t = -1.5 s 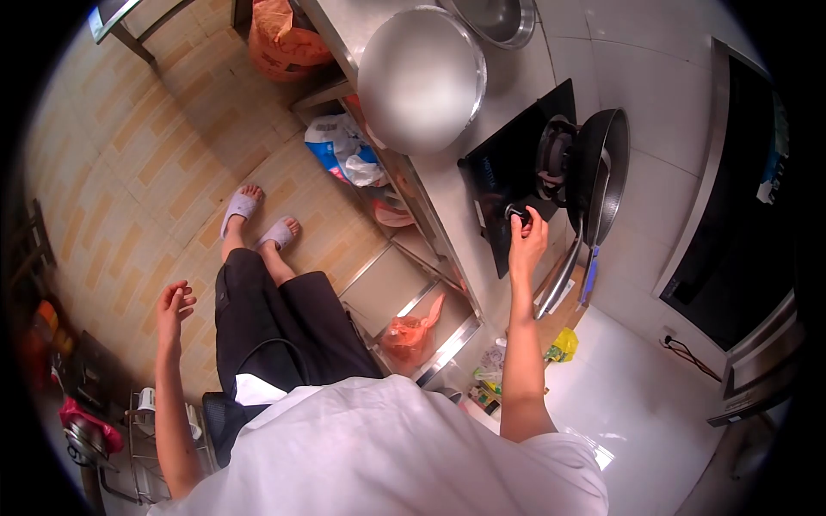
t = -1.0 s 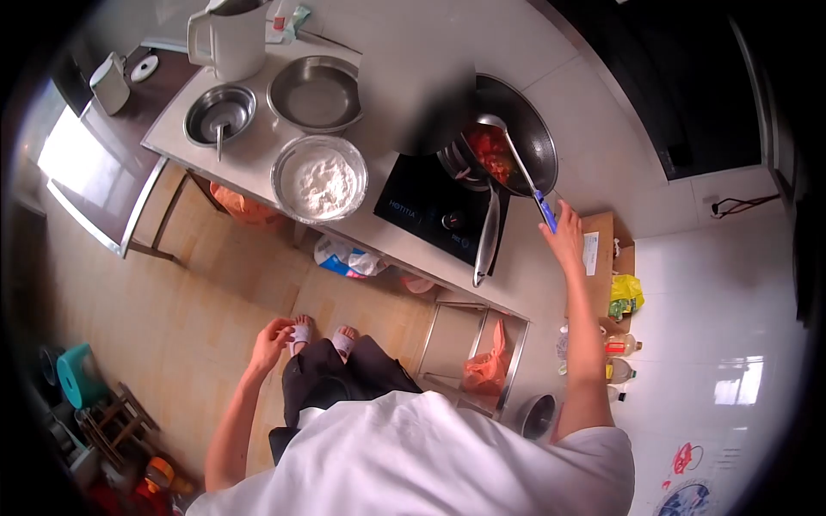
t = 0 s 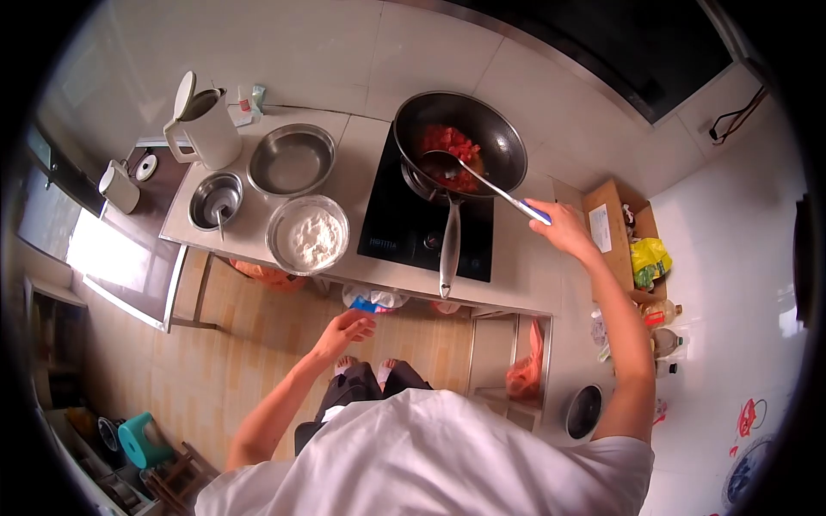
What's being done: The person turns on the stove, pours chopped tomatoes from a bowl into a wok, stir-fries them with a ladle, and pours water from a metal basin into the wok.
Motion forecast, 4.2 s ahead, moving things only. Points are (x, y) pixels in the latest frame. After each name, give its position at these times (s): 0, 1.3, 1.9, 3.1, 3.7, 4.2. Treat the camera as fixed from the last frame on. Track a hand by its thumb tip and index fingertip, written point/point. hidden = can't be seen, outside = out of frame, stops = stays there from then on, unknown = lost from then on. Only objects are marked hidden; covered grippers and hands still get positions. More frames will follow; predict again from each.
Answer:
steel ladle with blue handle: (487, 183) (470, 169) (478, 179) (484, 162) (482, 180) (495, 167)
left hand: (367, 319)/(375, 317) (389, 276)/(395, 275) (370, 324)/(368, 300) (340, 334)/(336, 321) (310, 334)/(308, 321) (305, 330)/(303, 318)
right hand: (536, 222)/(531, 200) (513, 209)/(508, 193) (521, 225)/(521, 205) (530, 203)/(524, 176) (526, 229)/(522, 200) (534, 222)/(532, 192)

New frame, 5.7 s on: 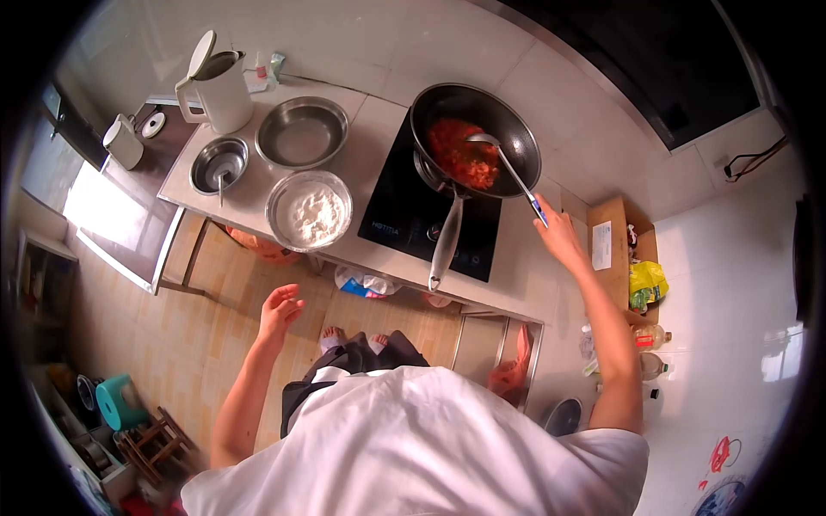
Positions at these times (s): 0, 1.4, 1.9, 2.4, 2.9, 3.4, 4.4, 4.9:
right hand: (538, 223)/(539, 195) (545, 230)/(530, 195) (541, 206)/(543, 177) (544, 215)/(547, 186) (538, 220)/(536, 193) (542, 237)/(530, 202) (555, 236)/(552, 205) (542, 217)/(544, 189)

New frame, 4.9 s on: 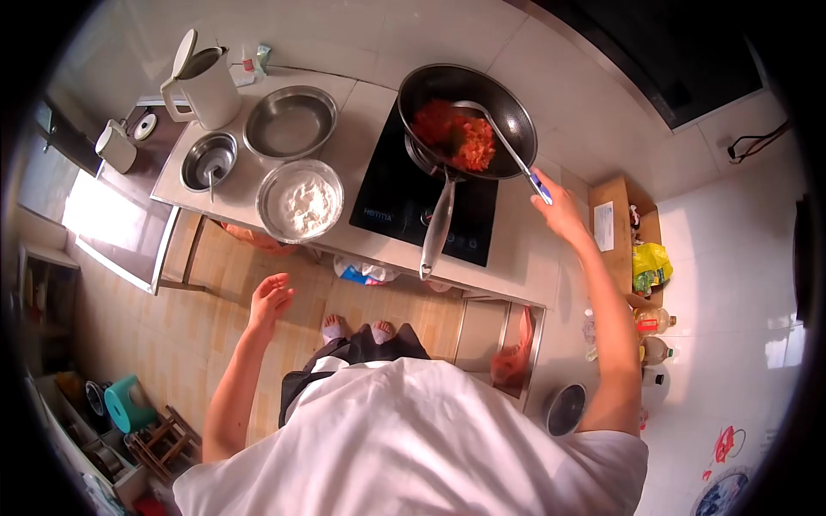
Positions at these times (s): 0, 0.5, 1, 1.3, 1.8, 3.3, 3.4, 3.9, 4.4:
steel ladle with blue handle: (506, 144) (503, 144) (502, 136) (504, 120) (509, 133) (497, 165) (494, 165) (512, 166) (518, 169)
left hand: (285, 289)/(286, 279) (287, 299)/(288, 289) (283, 302)/(284, 291) (285, 298)/(286, 286) (284, 301)/(284, 290) (285, 300)/(286, 290) (286, 300)/(287, 290) (288, 299)/(288, 288) (344, 283)/(353, 270)
right hand: (534, 200)/(536, 170) (528, 194)/(529, 164) (535, 189)/(532, 159) (528, 172)/(529, 143) (543, 191)/(540, 157) (539, 226)/(536, 191) (535, 227)/(531, 192) (546, 229)/(542, 197) (555, 233)/(553, 197)

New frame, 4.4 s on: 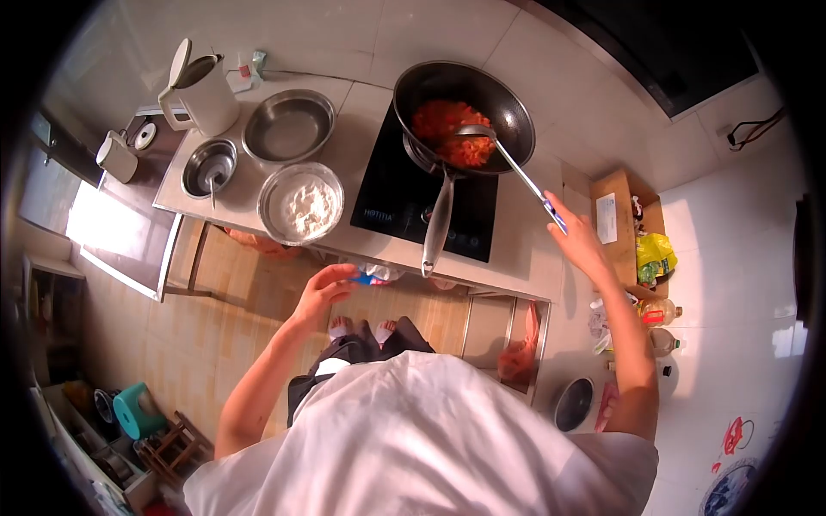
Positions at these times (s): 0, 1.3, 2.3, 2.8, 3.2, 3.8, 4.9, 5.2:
steel ladle with blue handle: (512, 164) (502, 157) (511, 160) (514, 149) (505, 148) (506, 151) (521, 166) (493, 164)
left hand: (346, 282)/(354, 269) (429, 243)/(433, 228) (431, 244)/(434, 228) (427, 242)/(430, 225) stops
right hand: (552, 226)/(549, 190) (543, 212)/(540, 179) (545, 217)/(544, 188) (544, 210)/(544, 183) (540, 199)/(537, 169) (549, 206)/(537, 176) (559, 220)/(555, 188) (534, 216)/(531, 189)

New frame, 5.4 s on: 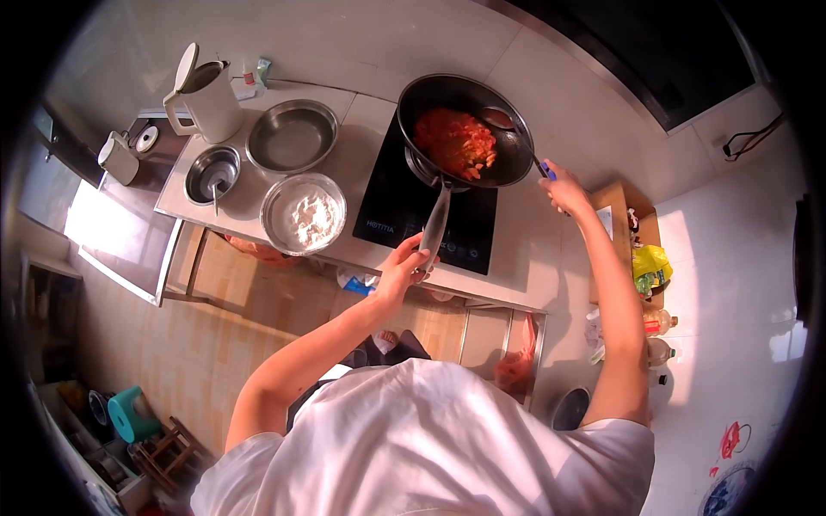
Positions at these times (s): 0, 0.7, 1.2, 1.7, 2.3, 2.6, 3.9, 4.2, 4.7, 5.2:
steel ladle with blue handle: (523, 141) (524, 173) (526, 163) (516, 176) (528, 185) (512, 179) (507, 176) (494, 178) (510, 171) (501, 167)
right hand: (540, 182)/(540, 161) (578, 212)/(567, 182) (569, 215)/(568, 186) (557, 226)/(555, 199) (566, 234)/(565, 205) (555, 231)/(552, 201) (545, 228)/(544, 199) (534, 232)/(530, 201) (556, 222)/(545, 189) (533, 222)/(533, 192)

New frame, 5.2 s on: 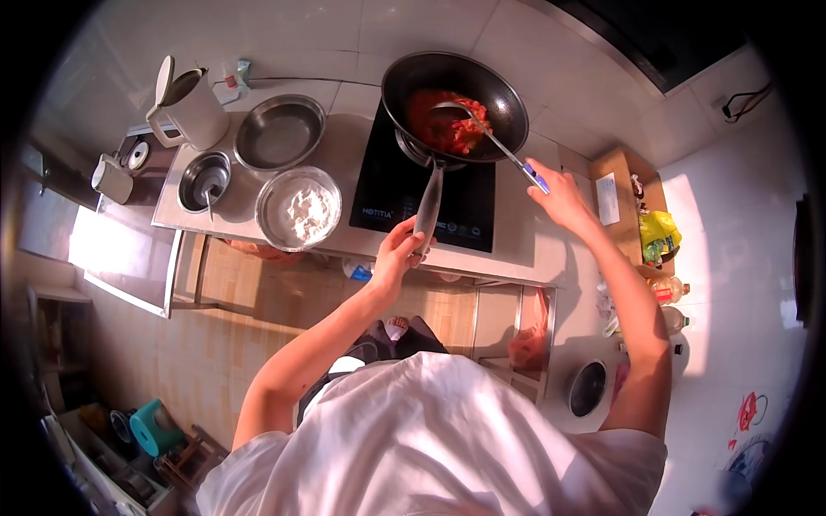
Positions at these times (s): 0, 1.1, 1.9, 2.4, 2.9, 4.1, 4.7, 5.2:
steel ladle with blue handle: (493, 139) (489, 122) (479, 140) (492, 148) (504, 137) (519, 123) (488, 125) (483, 116)
left hand: (422, 234)/(423, 219) (419, 233)/(421, 218) (419, 234)/(421, 220) (419, 233)/(422, 218) (418, 233)/(421, 218) (392, 250)/(399, 237) (422, 206)/(433, 208) (422, 210)/(426, 210)
right hand: (532, 193)/(530, 163) (543, 170)/(530, 137) (550, 185)/(521, 156) (546, 201)/(537, 166) (550, 195)/(546, 161) (542, 165)/(542, 148) (522, 139)/(519, 155) (515, 134)/(524, 152)

